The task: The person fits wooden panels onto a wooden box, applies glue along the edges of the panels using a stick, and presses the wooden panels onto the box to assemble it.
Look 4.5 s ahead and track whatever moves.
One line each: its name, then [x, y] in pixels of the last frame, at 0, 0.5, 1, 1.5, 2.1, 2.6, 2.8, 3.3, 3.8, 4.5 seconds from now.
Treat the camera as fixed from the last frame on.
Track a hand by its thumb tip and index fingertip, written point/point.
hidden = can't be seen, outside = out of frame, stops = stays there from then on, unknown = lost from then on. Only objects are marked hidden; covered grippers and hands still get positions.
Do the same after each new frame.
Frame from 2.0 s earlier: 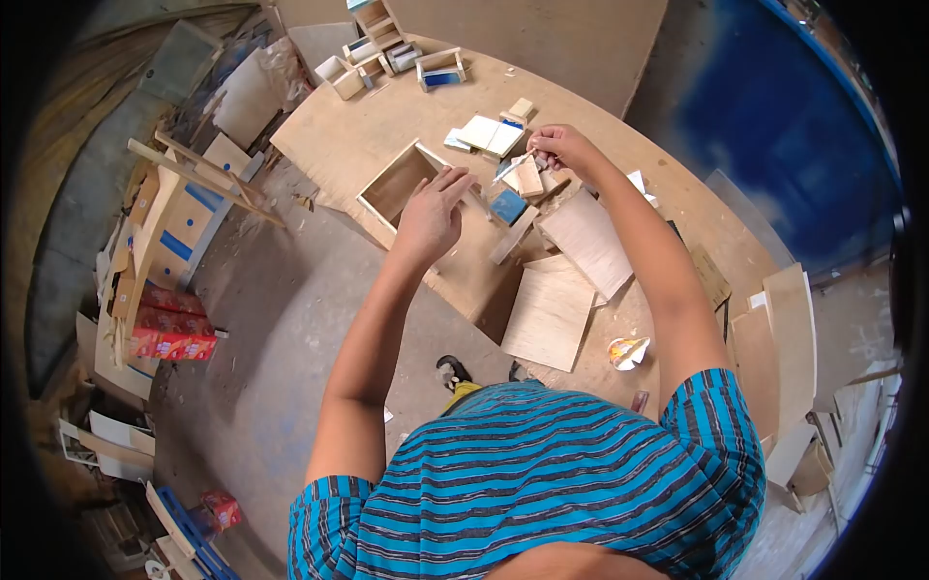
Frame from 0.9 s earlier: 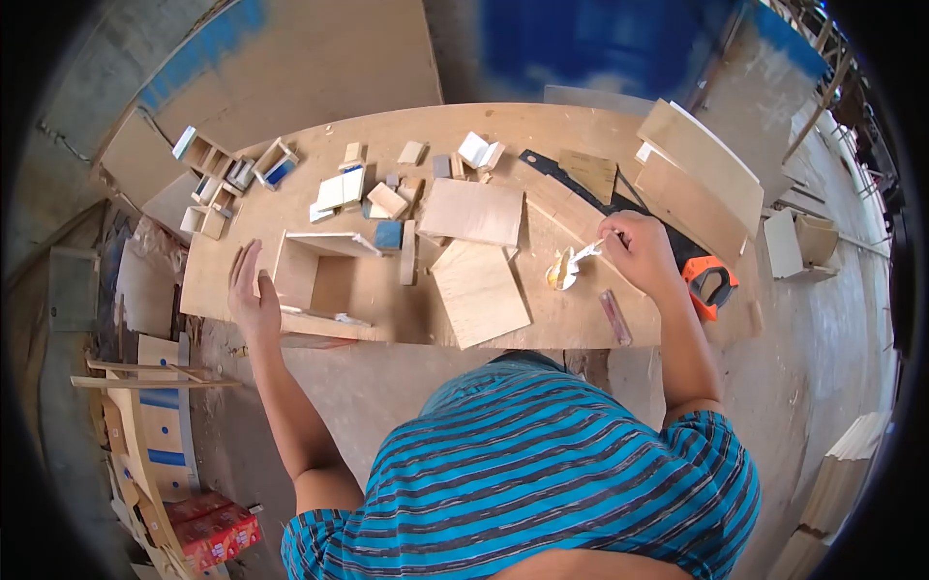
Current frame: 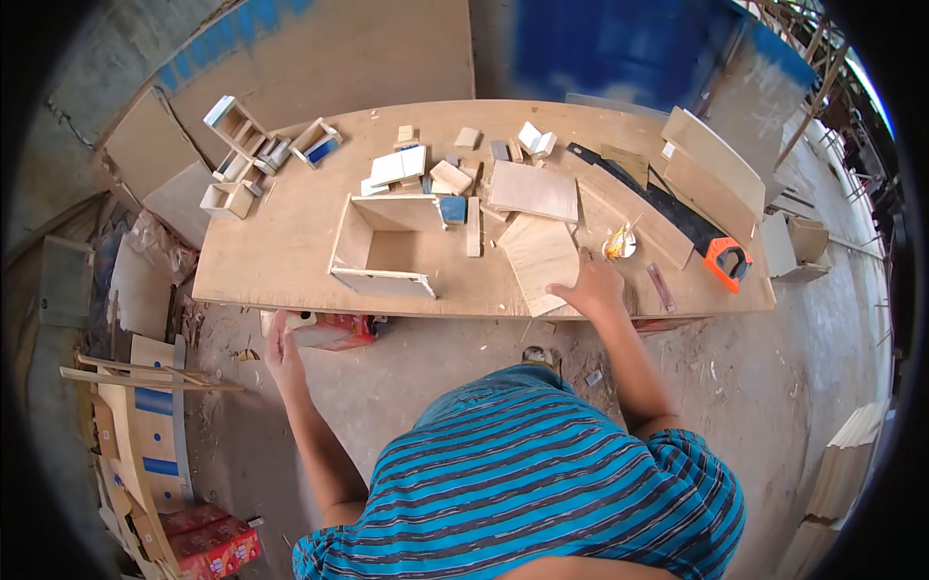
square plywood panel: [541, 262] [524, 266] [467, 236] [444, 239] [460, 219] [410, 256] [407, 267] [355, 227] [394, 203] [446, 240]
left hand: [285, 330]/[279, 313] [295, 280]/[289, 261] [311, 241]/[310, 221] [313, 241]/[331, 213] [270, 236]/[286, 202] [282, 228]/[309, 183] [301, 241]/[309, 182] [326, 226]/[338, 210] [373, 194]/[385, 174] [320, 221]/[340, 201]
right hand: [551, 291]/[587, 254] [542, 259]/[546, 264] [471, 239]/[483, 235] [441, 242]/[452, 239] [496, 249]/[493, 231] [452, 289]/[437, 281] [434, 282]/[440, 265] [396, 267]/[400, 235] [420, 231]/[421, 197] [454, 254]/[466, 254]

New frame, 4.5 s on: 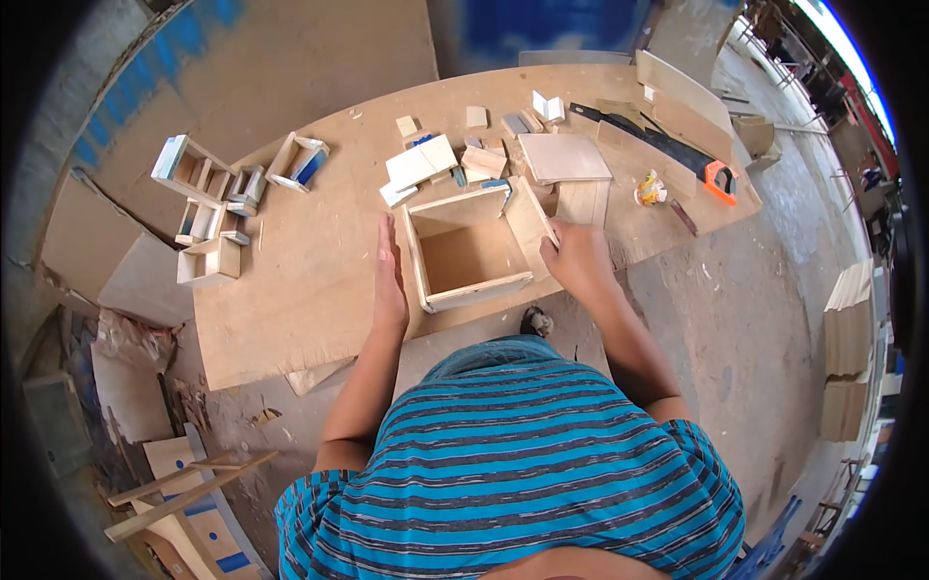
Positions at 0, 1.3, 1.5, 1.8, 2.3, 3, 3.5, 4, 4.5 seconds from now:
square plywood panel: [531, 228] [515, 229] [515, 229] [519, 229] [519, 230] [521, 205] [521, 205] [521, 205] [518, 229]
left hand: [383, 247]/[386, 217] [408, 258]/[407, 225] [410, 260]/[407, 225] [412, 258]/[406, 224] [405, 245]/[397, 211] [411, 236]/[401, 202] [416, 239]/[401, 202] [412, 233]/[404, 202] [397, 229]/[404, 206]
right hand: [547, 240]/[556, 236] [526, 248]/[531, 218] [526, 250]/[531, 220] [529, 230]/[531, 220] [522, 202]/[519, 189] [474, 210]/[461, 182] [452, 211]/[447, 199] [448, 209]/[443, 185] [520, 178]/[500, 175]

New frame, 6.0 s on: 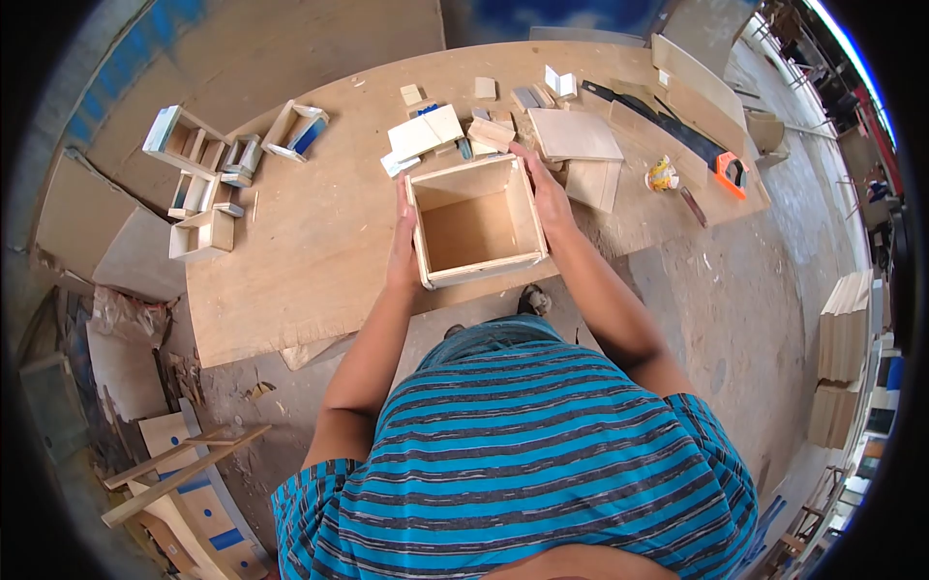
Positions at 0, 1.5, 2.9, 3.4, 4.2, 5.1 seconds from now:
square plywood panel: [525, 209] [531, 208] [532, 212] [531, 229] [531, 229] [528, 211]
left hand: [405, 204]/[407, 175] [477, 179]/[509, 154] [477, 165]/[503, 132] [416, 199]/[403, 169] [420, 206]/[417, 174] [397, 204]/[412, 185]
right hand: [534, 154]/[510, 150] [528, 183]/[518, 165] [529, 182]/[521, 164] [494, 178]/[483, 149] [445, 186]/[440, 174] [528, 145]/[490, 145]

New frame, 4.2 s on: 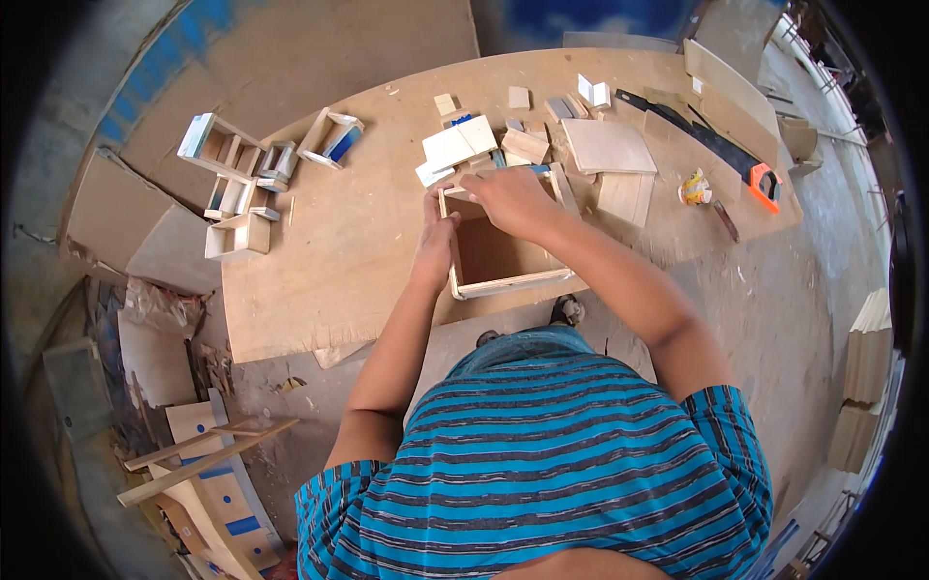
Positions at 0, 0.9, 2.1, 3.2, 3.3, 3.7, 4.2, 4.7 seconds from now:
square plywood panel: [563, 196] [559, 226] stops
large rectangular plywood panel: [608, 146] [608, 146] [608, 146] [608, 146] [608, 146] [608, 146] [610, 148] [586, 158]
left hand: [452, 218]/[450, 186] [430, 215]/[446, 196] [430, 248]/[447, 228] [416, 251]/[406, 213] [402, 245]/[389, 212] [349, 255]/[341, 219] [325, 293]/[291, 260] [534, 168]/[509, 127]
right hand: [477, 199]/[472, 187] [559, 159]/[523, 158] [569, 224]/[556, 187] [616, 194]/[589, 172] [687, 225]/[627, 195] [844, 359]/[871, 252] [639, 166]/[628, 144] [616, 106]/[600, 99]

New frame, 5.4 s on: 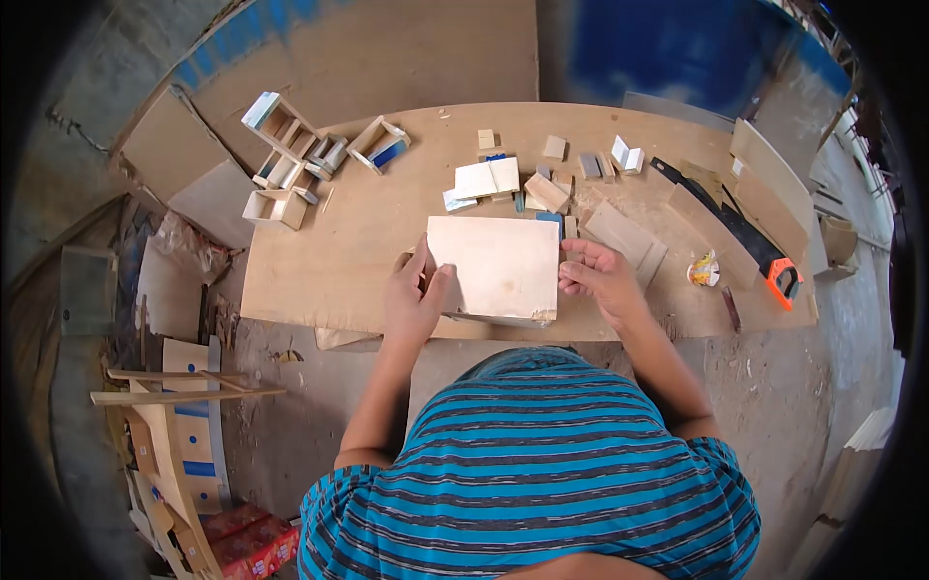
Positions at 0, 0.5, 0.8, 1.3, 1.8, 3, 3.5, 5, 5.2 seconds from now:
large rectangular plywood panel: [492, 268] [499, 268] [497, 268] [498, 266] [499, 268] [539, 276] [616, 321] [531, 413] [540, 397]
small plywood panel: [642, 257] [642, 257] [642, 257] [642, 257] [642, 257] [642, 257] [642, 257] [640, 257] [659, 242]
left hand: [447, 269]/[430, 235] [439, 268]/[435, 245] [428, 271]/[431, 250] [430, 276]/[435, 260] [426, 277]/[434, 261] [496, 291]/[499, 250] [631, 353]/[642, 297] [511, 474]/[540, 368] [520, 434]/[562, 359]
right hand: [565, 265]/[559, 246] [567, 268]/[561, 250] [568, 269]/[562, 251] [565, 279]/[561, 255] [563, 279]/[562, 254] [650, 333]/[662, 294] [664, 348]/[646, 352] [645, 292]/[654, 235] [694, 250]/[659, 239]

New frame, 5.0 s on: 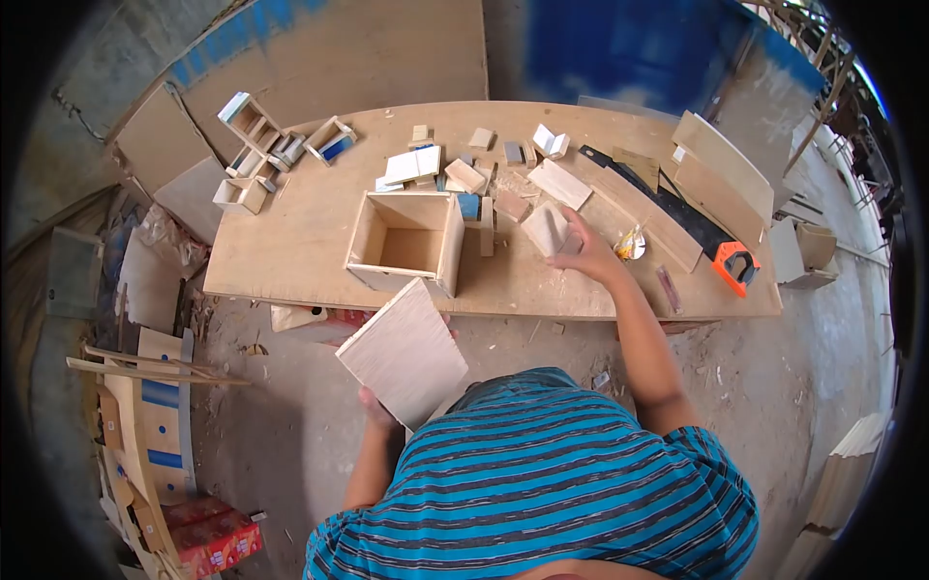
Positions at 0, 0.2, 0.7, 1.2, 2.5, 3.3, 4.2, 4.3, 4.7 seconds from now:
large rectangular plywood panel: [405, 355] [420, 348] [531, 309] [548, 248] [514, 265] stops
small plywood panel: [550, 229] [570, 214] [565, 200] [551, 166] [374, 227] stops
left hand: [355, 391]/[411, 309] [374, 359]/[442, 308] [499, 274]/[534, 284] [542, 255]/[509, 229] [345, 244]/[339, 233] [335, 257]/[335, 246] [342, 256]/[344, 245] stops
right hand: [550, 260]/[564, 207] [603, 216]/[569, 211] [596, 206]/[593, 193] [586, 203]/[586, 181] [392, 196]/[398, 192] [414, 211]/[417, 211] [407, 230]/[415, 235] stops

